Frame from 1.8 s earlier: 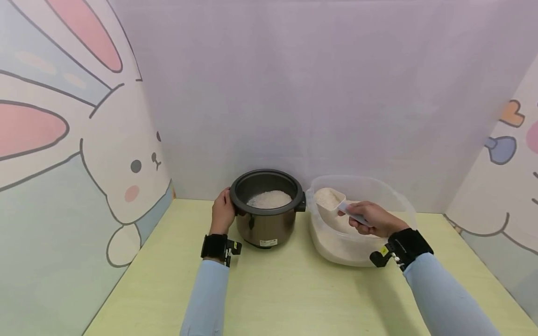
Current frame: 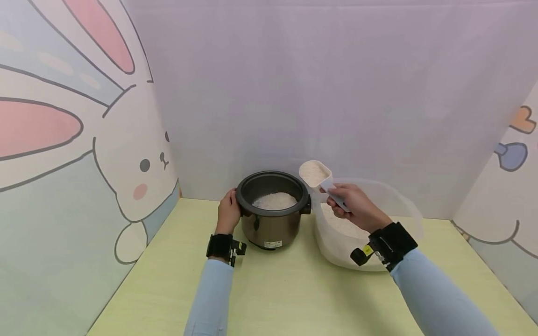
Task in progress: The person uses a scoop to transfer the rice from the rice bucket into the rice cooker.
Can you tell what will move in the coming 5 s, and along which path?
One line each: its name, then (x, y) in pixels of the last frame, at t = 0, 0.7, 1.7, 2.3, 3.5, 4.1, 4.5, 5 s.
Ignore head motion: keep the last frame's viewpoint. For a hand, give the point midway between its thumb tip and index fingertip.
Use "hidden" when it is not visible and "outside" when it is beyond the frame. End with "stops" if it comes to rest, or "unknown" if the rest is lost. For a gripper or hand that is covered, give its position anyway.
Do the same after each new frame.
white plastic scoop with blue handle: (319, 179) (309, 171) (301, 173) (300, 173) (298, 169) (293, 174) (301, 172) (330, 174)
right hand: (328, 189) (315, 187) (308, 189) (308, 187) (308, 186) (309, 191) (314, 191) (341, 193)

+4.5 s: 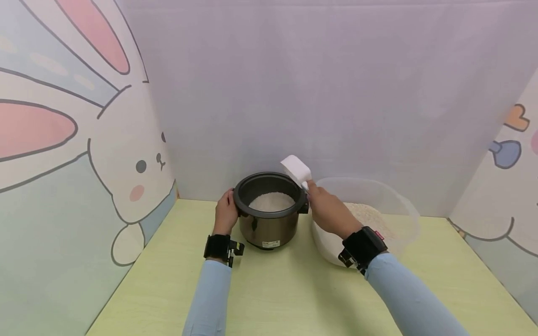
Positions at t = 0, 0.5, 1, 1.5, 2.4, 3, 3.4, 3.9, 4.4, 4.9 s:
white plastic scoop with blue handle: (298, 172) (328, 173) (355, 184) (372, 198) (366, 212) (357, 218) (355, 219) (352, 221) stops
right hand: (312, 190) (339, 192) (365, 202) (382, 217) (379, 229) (368, 234) (366, 234) (366, 234) (362, 233) (359, 232)

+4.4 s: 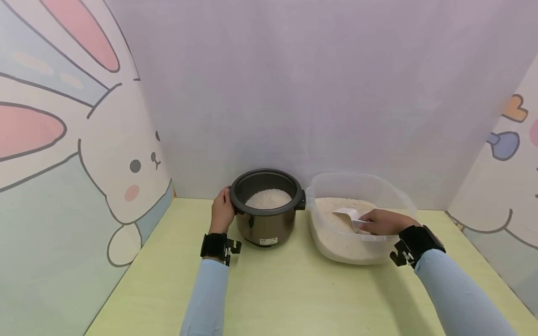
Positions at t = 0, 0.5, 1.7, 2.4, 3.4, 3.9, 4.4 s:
white plastic scoop with blue handle: (349, 217) (347, 219) (342, 205) (345, 196) (317, 174) (298, 174) (293, 168)
right hand: (360, 229) (357, 228) (360, 214) (360, 204) (325, 186) (308, 189) (300, 185)

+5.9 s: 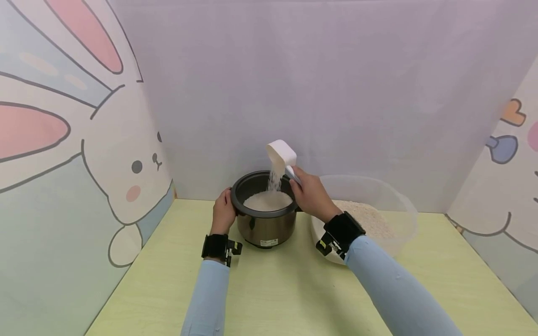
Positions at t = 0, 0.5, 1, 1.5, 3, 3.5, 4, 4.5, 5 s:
white plastic scoop with blue handle: (283, 158) (282, 161) (281, 166) (322, 169) (370, 205) (365, 209) (359, 212) (351, 215) (348, 219)
right hand: (293, 174) (294, 179) (297, 183) (333, 186) (381, 223) (378, 227) (369, 227) (362, 229) (360, 230)

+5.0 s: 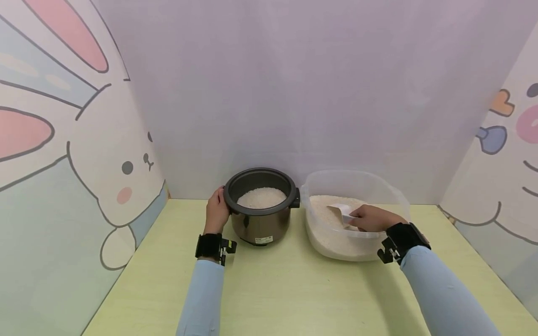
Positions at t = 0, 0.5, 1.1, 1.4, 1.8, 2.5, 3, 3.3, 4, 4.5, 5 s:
white plastic scoop with blue handle: (342, 215) (340, 216) (335, 215) (334, 214) (333, 213) (333, 212) (332, 207) (333, 201) (339, 186) (325, 171) (302, 164)
right hand: (354, 225) (352, 225) (347, 224) (346, 222) (347, 222) (349, 220) (349, 215) (352, 208) (354, 196) (339, 182) (314, 178)

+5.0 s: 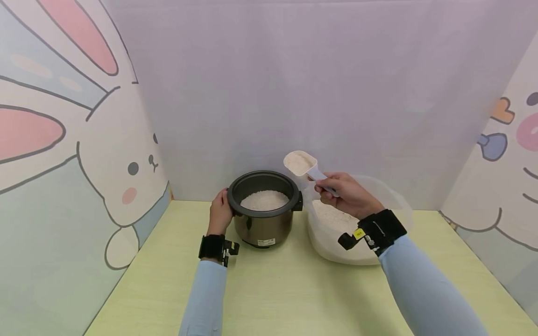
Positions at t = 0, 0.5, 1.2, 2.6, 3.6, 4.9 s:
white plastic scoop with blue handle: (305, 167) (295, 163) (294, 164) (282, 170) (335, 183) (361, 212)
right hand: (317, 181) (304, 179) (302, 182) (298, 185) (347, 199) (370, 225)

